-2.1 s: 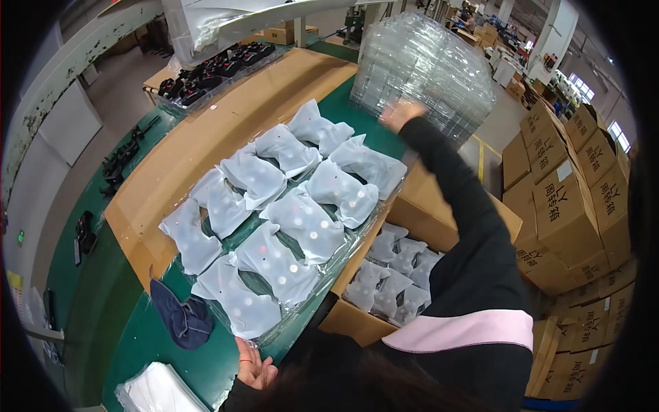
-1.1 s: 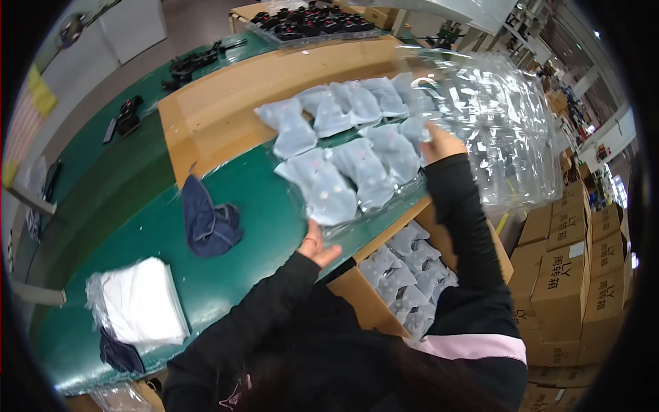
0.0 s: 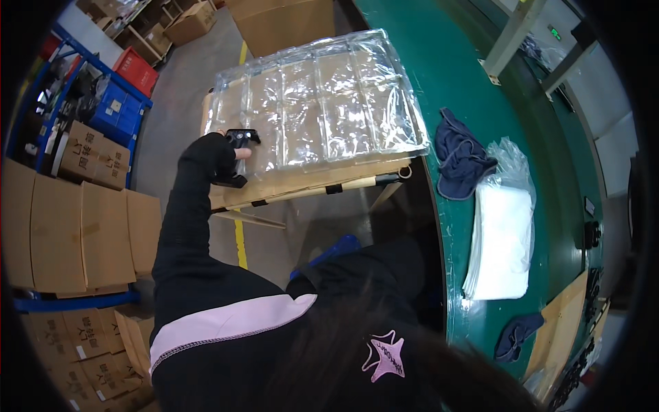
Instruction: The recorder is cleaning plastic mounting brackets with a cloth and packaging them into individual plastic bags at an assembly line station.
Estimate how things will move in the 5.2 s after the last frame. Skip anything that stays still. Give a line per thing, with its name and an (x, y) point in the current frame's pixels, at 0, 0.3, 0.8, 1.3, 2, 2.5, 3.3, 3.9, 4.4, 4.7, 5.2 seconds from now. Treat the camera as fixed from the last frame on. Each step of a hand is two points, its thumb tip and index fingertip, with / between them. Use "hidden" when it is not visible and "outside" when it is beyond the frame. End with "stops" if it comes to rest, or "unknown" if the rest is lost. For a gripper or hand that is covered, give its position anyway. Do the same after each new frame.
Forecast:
black mounting bracket: (237, 154) (277, 119) (542, 319) (520, 309) (513, 321) (536, 310) (491, 349) (492, 332) (480, 332) (468, 345) (456, 342)
dark blue cloth: (517, 336) (517, 336) (517, 336) (517, 336) (558, 329) (487, 362) (520, 372) (503, 354) (508, 352) (510, 347) (499, 348)
left hand: (231, 157)/(218, 149) (269, 145)/(276, 102) (537, 326)/(545, 304) (534, 281)/(528, 308) (532, 286)/(526, 316) (556, 278)/(546, 307) (512, 336)/(499, 350) (507, 315)/(504, 324) (474, 334)/(485, 327) (473, 349)/(483, 344) (470, 333)/(471, 342)
right hand: (455, 353)/(470, 338) (448, 368)/(466, 344) (503, 350)/(532, 351) (461, 362)/(480, 358) (530, 334)/(548, 334) (515, 359)/(520, 356) (519, 346)/(512, 332) (489, 357)/(507, 356) (493, 350)/(503, 356) (483, 357)/(502, 346) (471, 366)/(483, 355)

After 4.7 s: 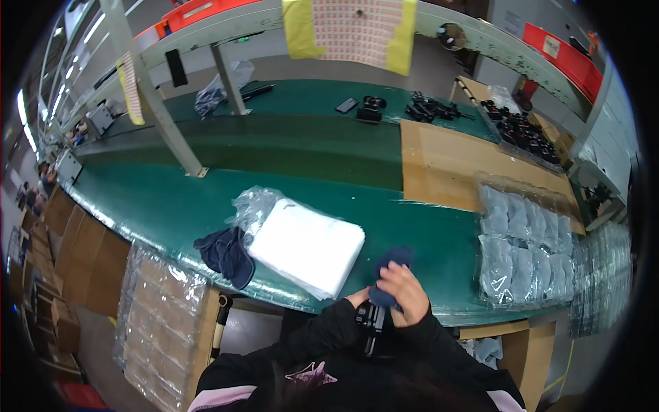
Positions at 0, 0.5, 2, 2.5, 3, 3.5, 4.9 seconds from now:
black mounting bracket: (372, 314) (373, 318) (355, 231) (345, 233) (292, 224) (381, 288) (390, 300)
dark blue cloth: (389, 276) (373, 295) (373, 271) (428, 280) (434, 235) stops
left hand: (377, 311)/(385, 295) (367, 305)/(380, 304) (333, 212)/(361, 218) (328, 211)/(344, 211) (258, 211)/(312, 182) (389, 314)/(342, 246) (356, 277)/(371, 271)
right hand: (396, 299)/(386, 283) (391, 319)/(373, 313) (352, 305)/(366, 266) (464, 267)/(464, 246) (422, 281)/(427, 259) (366, 311)/(374, 285) (399, 305)/(398, 284)

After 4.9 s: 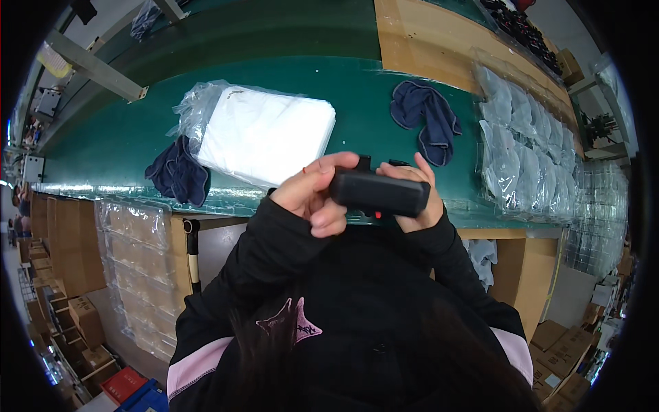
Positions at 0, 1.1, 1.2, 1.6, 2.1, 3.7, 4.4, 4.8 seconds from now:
clear plastic tray: (137, 278) (137, 278) (137, 278) (137, 278) (137, 278) (101, 215) (113, 202) (113, 202)
black mounting bracket: (379, 193) (328, 155) (371, 138) (425, 127) (447, 95) (458, 182) stops
translucent white plastic bag: (266, 134) (309, 143) (373, 129) (432, 125) (446, 93) (458, 182) stops
left hand: (326, 167)/(347, 155) (311, 195)/(318, 188) (369, 246)/(362, 219) (392, 196)/(412, 148) (386, 212)/(418, 193) (99, 259)/(97, 258) (164, 195)/(164, 185) (342, 236)/(346, 205)
right hand: (391, 201)/(387, 173) (348, 178)/(378, 105) (367, 155)/(394, 125) (429, 156)/(448, 168) (428, 137)/(457, 68) (326, 235)/(324, 221) (438, 129)/(441, 126) (446, 100)/(452, 102)

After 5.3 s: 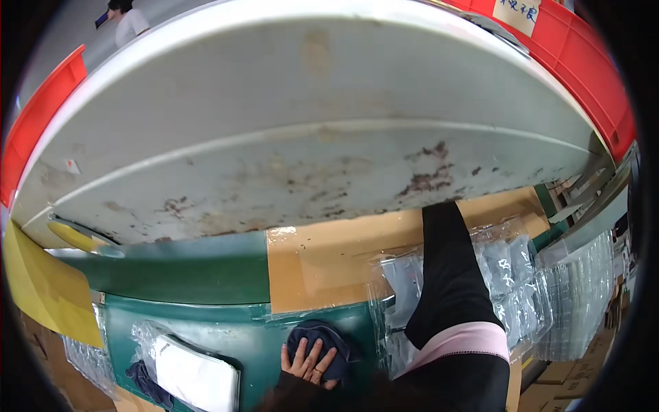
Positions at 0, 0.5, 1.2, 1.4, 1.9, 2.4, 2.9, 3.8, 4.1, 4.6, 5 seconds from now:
clear tray of black brackets: hidden (462, 160) (438, 195) (447, 198) (428, 186) (423, 194) (414, 187) (356, 203) (276, 286) (245, 371) (234, 356)
black mounting bracket: hidden hidden hidden hidden (486, 173) (482, 188) (486, 178) (509, 209) (463, 261) (461, 222) (443, 218)
left hand: (337, 381)/(335, 354) (333, 378)/(332, 352) (421, 214)/(420, 226) (411, 217)/(410, 228) (391, 237)/(384, 227) (347, 228)/(343, 224) (340, 215)/(323, 196) (189, 317)/(154, 288) (162, 390)/(127, 364) (188, 393)/(153, 368) (192, 368)/(174, 345)
right hand: (419, 191)/(426, 190) (455, 183)/(462, 181) (438, 262)/(443, 249) (460, 217)/(465, 215) (480, 185)/(485, 186) (484, 179)/(488, 183) (486, 165)/(488, 170) (534, 143)/(533, 141) (486, 157)/(478, 156) (458, 166)/(452, 169) (445, 186)/(443, 192)

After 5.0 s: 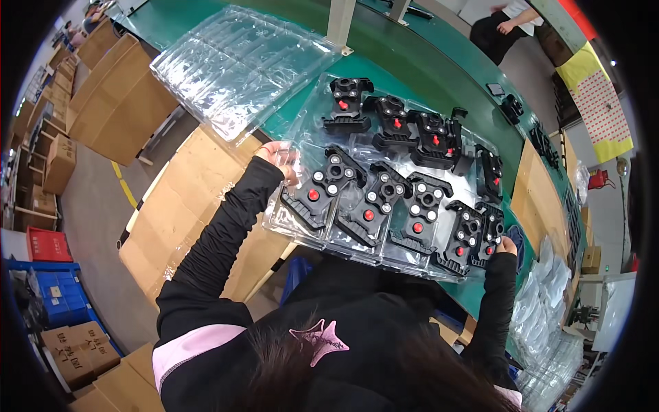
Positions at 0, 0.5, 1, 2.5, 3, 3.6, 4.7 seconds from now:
clear plastic tray: (244, 70) (247, 70) (249, 67) (249, 67) (167, 58) (90, 145) (186, 164)
clear tray of black brackets: (396, 175) (397, 176) (403, 173) (245, 95) (247, 97) (199, 131) (177, 145)
black mounting bracket: (490, 235) (487, 240) (491, 239) (350, 145) (360, 144) (409, 124) (256, 168)
left hand: (292, 169)/(288, 147) (256, 143)/(247, 134) (303, 159)/(293, 151) (161, 83)/(156, 75) (178, 91)/(177, 84) (128, 206)/(125, 200) (107, 171)/(111, 166)
right hand: (499, 235)/(494, 238) (508, 221)/(504, 221) (501, 207)/(497, 199) (380, 94)/(388, 95) (392, 100)/(399, 97) (425, 88)/(420, 80) (267, 105)/(282, 96)

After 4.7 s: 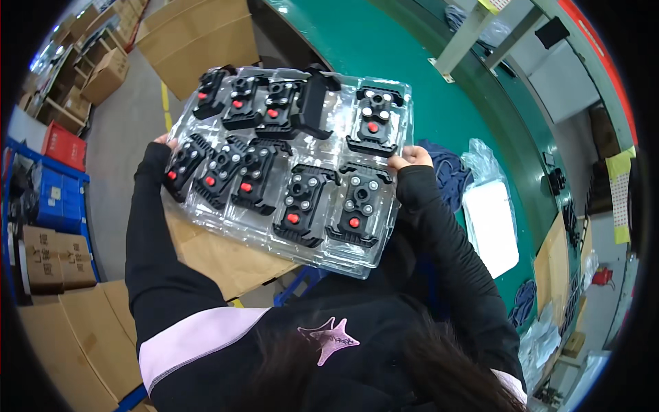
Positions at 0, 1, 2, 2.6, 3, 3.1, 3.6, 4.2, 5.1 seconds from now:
clear plastic tray: (278, 165) (281, 187) (263, 192) (238, 179) stops
dark blue cloth: (523, 303) (523, 303) (523, 303) (523, 303) (523, 303) (523, 303) (523, 303) (523, 303) (484, 275)
clear tray of black brackets: (288, 160) (261, 189) (258, 189) (242, 183) (254, 186) stops
black mounting bracket: (359, 206) (345, 212) (345, 211) (307, 161) (303, 165) (303, 165) (303, 165) (402, 233) (428, 234)
left hand: (176, 141)/(179, 134) (148, 229)/(149, 221) (154, 234)/(158, 230) (172, 184)/(165, 170) (261, 229)/(288, 203) (280, 198)/(286, 188) (290, 131)/(303, 127) (421, 217)/(426, 228) (441, 226)/(472, 249)
right hand: (392, 158)/(403, 148) (361, 184)/(381, 158) (366, 203)/(376, 178) (312, 208)/(321, 191) (414, 297)/(430, 283) (402, 318)/(411, 306) (386, 321)/(393, 307) (395, 291)/(423, 280) (475, 279)/(490, 280)

